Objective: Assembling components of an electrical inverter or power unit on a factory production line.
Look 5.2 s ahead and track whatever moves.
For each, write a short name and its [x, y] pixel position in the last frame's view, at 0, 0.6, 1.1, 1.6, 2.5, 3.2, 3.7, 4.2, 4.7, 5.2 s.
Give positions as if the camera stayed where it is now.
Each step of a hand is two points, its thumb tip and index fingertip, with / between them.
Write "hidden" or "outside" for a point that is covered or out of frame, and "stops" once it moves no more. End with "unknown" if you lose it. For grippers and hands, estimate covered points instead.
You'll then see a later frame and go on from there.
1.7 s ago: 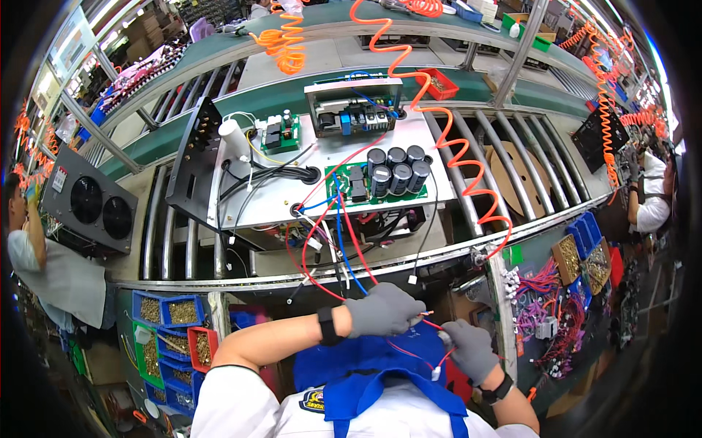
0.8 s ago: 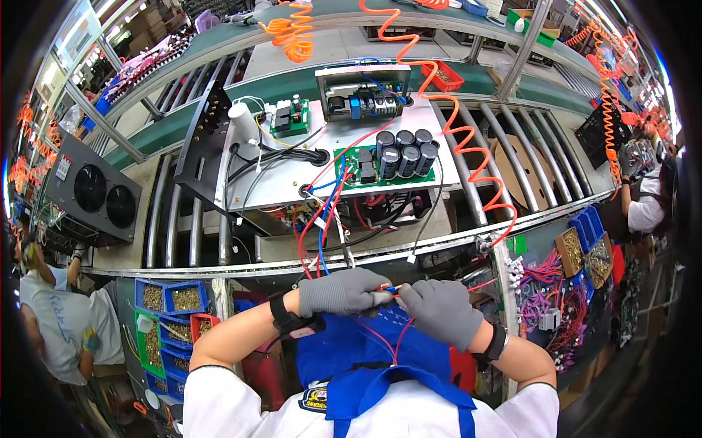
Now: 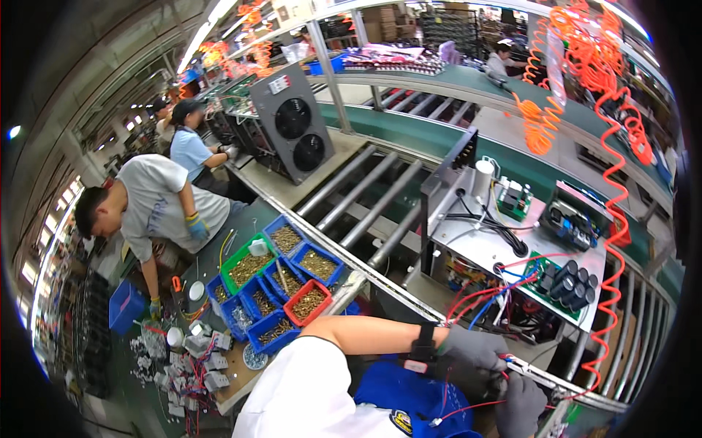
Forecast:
left hand: [505, 369]/[491, 374] [493, 377]/[492, 369] [511, 362]/[501, 368] [497, 368]/[490, 371] [495, 379]/[481, 382] [501, 376]/[496, 380] [506, 370]/[497, 374] [497, 378]/[488, 379] [503, 366]/[502, 366] [503, 366]/[493, 368]
right hand: [503, 386]/[512, 374] [502, 382]/[500, 383] [490, 395]/[489, 385] [501, 387]/[506, 376] [505, 393]/[510, 383] [515, 380]/[515, 376] [510, 387]/[515, 371] [518, 378]/[520, 368] [506, 378]/[503, 375] [510, 375]/[515, 361]

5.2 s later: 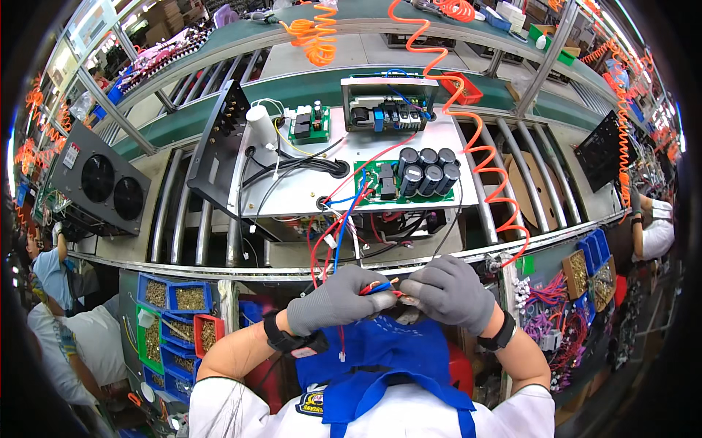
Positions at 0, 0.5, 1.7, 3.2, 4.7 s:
bunch of red and blue wires: [327, 261] [327, 263] [322, 244] [315, 259] [400, 230]
left hand: [393, 300]/[385, 306] [390, 302]/[388, 303] [367, 287]/[361, 300] [181, 421]/[175, 431] [443, 240]/[434, 250]
right hand: [410, 300]/[403, 287] [413, 301]/[411, 281] [380, 290]/[373, 268] [329, 249]/[322, 253] [542, 339]/[550, 346]

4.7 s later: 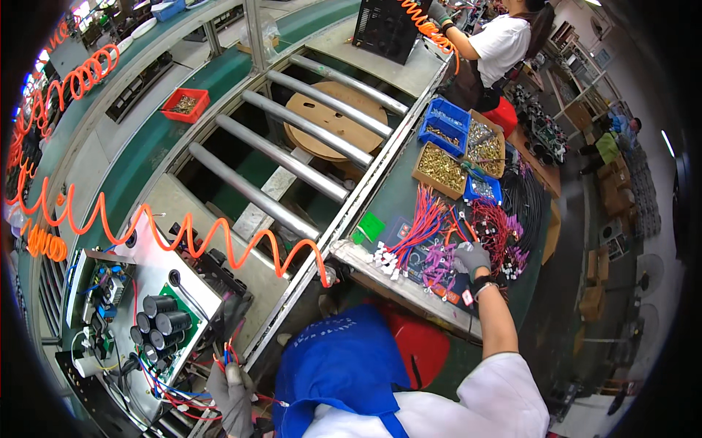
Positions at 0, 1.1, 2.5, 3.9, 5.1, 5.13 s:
bunch of red and blue wires: [192, 400] [148, 404] [164, 373] [177, 382] [158, 380] [159, 381]
gray circuit breaker with short leads: [465, 261] [174, 323] [129, 349] [144, 328] [133, 344] [134, 345]
left hand: [229, 363]/[238, 364] [142, 400]/[154, 389] [132, 340]/[142, 336] [162, 351]/[163, 337] [169, 352]/[138, 323] [170, 351]/[138, 322]
right hand: [458, 254]/[475, 245] [186, 357]/[156, 299] [160, 354]/[115, 317] [169, 337]/[125, 310] [167, 365]/[119, 321] [167, 367]/[119, 322]

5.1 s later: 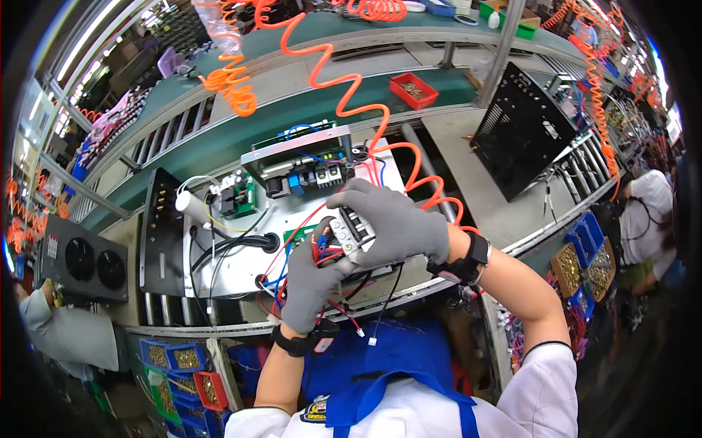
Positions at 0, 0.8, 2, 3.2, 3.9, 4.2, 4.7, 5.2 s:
bunch of red and blue wires: [305, 274] [313, 273] [309, 285] [307, 293] [319, 288] [319, 288] [327, 285] [308, 294]
gray circuit breaker with short leads: [351, 229] [349, 233] [366, 220] [365, 224] [370, 225] [370, 225] [370, 225] [376, 221]
pneumatic screwdriver on orange coiled hose: hidden [464, 300] [381, 147] [345, 127] [343, 123] [337, 126] [342, 123] [340, 129]
left hand: [356, 258]/[333, 216] [355, 262]/[331, 226] [372, 251]/[345, 214] [354, 246]/[330, 225] [332, 250]/[336, 260] [332, 248]/[338, 257] [346, 243]/[353, 251] [385, 252]/[350, 225]
right hand: [350, 267]/[332, 202] [452, 299]/[463, 283] [325, 169]/[316, 137] [300, 141]/[295, 123] [297, 138]/[296, 122] [295, 143]/[294, 129] [300, 148]/[291, 119] [297, 146]/[294, 140]

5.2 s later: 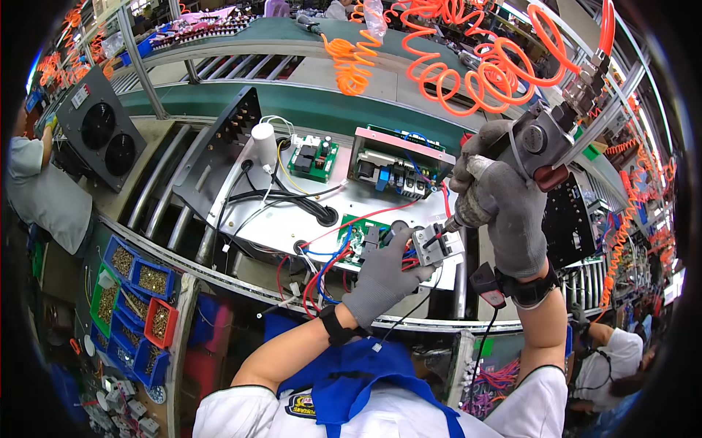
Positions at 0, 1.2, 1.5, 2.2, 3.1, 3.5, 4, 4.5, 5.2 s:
bunch of red and blue wires: [340, 279] [347, 283] [370, 288] [369, 288] [339, 276] [333, 275] [335, 266] [373, 320] [248, 154]
gray circuit breaker with short leads: [437, 244] [438, 246] [438, 246] [438, 246] [442, 243] [442, 242] [434, 242] [425, 260] [234, 37]
pneumatic screwdriver on orange coiled hose: [516, 166] [512, 158] [513, 160] [512, 158] [508, 149] [502, 144] [573, 271] [502, 358] [503, 359]
left hand: [431, 274]/[410, 237] [402, 254]/[407, 241] [374, 237]/[382, 229] [398, 246]/[402, 231] [434, 272]/[417, 234] [434, 273]/[417, 235] [425, 275]/[411, 230] [412, 301]/[402, 240] [251, 63]/[260, 66]
right hand: [476, 157]/[477, 151] [481, 151]/[476, 121] [477, 155]/[472, 125] [473, 151]/[475, 123] [472, 154]/[469, 129] [462, 139]/[461, 117] [571, 266]/[565, 246] [494, 359]/[502, 355] [454, 289]/[470, 283]

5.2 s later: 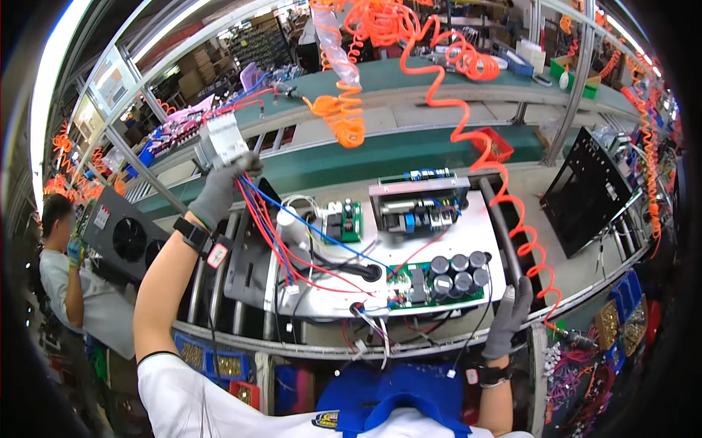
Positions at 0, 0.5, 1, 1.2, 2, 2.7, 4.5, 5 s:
open inverter chassis with circuit boards and black panel: [367, 272] [383, 260] [397, 263] [410, 254] [408, 261] [380, 272] [411, 297] [411, 297]
bunch of red and blue wires: [280, 241] [292, 260] [358, 283] [372, 232] [391, 280] [369, 280] hidden hidden
gray circuit breaker with short leads: [224, 140] [244, 172] [262, 230] [298, 116] [461, 316] [405, 324] hidden hidden
left hand: [250, 159]/[259, 157] [259, 196]/[267, 194] [290, 256]/[295, 259] [330, 163]/[350, 161] [375, 243]/[380, 243] [218, 302]/[220, 285] [196, 428]/[196, 425] [189, 434]/[186, 429]
right hand: [508, 294]/[522, 282] [498, 242]/[507, 236] [493, 182]/[496, 174] [539, 228]/[525, 207] [483, 320]/[476, 289] [399, 330]/[405, 316] unknown

